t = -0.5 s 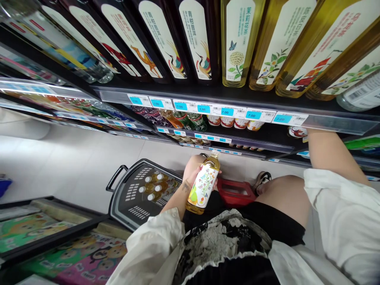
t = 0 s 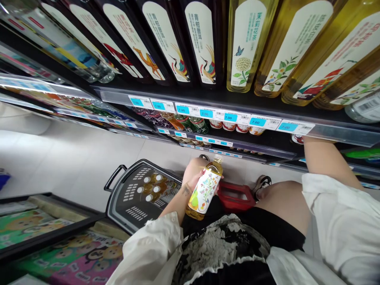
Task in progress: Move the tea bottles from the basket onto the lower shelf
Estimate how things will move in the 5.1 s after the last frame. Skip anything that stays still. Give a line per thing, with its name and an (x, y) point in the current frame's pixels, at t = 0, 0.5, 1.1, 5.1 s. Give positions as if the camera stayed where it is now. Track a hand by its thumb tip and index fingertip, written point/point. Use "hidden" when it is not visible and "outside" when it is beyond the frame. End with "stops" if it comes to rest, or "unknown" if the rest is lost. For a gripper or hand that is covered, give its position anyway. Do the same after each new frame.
left hand: (201, 170)/(220, 181) (201, 165)/(220, 175) (208, 173)/(224, 183) (204, 161)/(222, 174)

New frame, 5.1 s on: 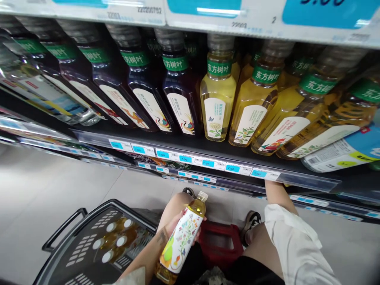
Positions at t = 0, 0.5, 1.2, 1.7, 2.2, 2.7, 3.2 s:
tea bottle with white and lime-green label: (181, 240) (189, 243) outside outside outside outside (252, 263)
left hand: (184, 208)/(205, 222) (195, 211)/(210, 226) outside/(234, 273) outside outside/(247, 265) outside/(254, 282) (238, 277)/(235, 242)
right hand: (266, 178)/(265, 169) (254, 168)/(260, 159) outside outside outside/(249, 273) outside (245, 275)/(259, 253)

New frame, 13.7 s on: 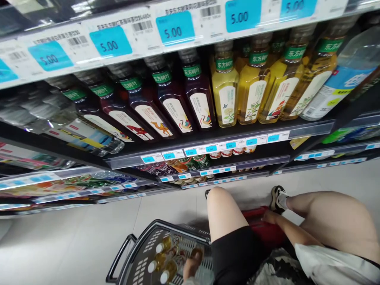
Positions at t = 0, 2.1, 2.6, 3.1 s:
tea bottle with lemon-picture label: hidden (354, 261) (341, 250) (304, 220)
left hand: (191, 250)/(197, 264) (307, 195)/(301, 187) (302, 204)/(295, 194) (328, 230)/(307, 198)

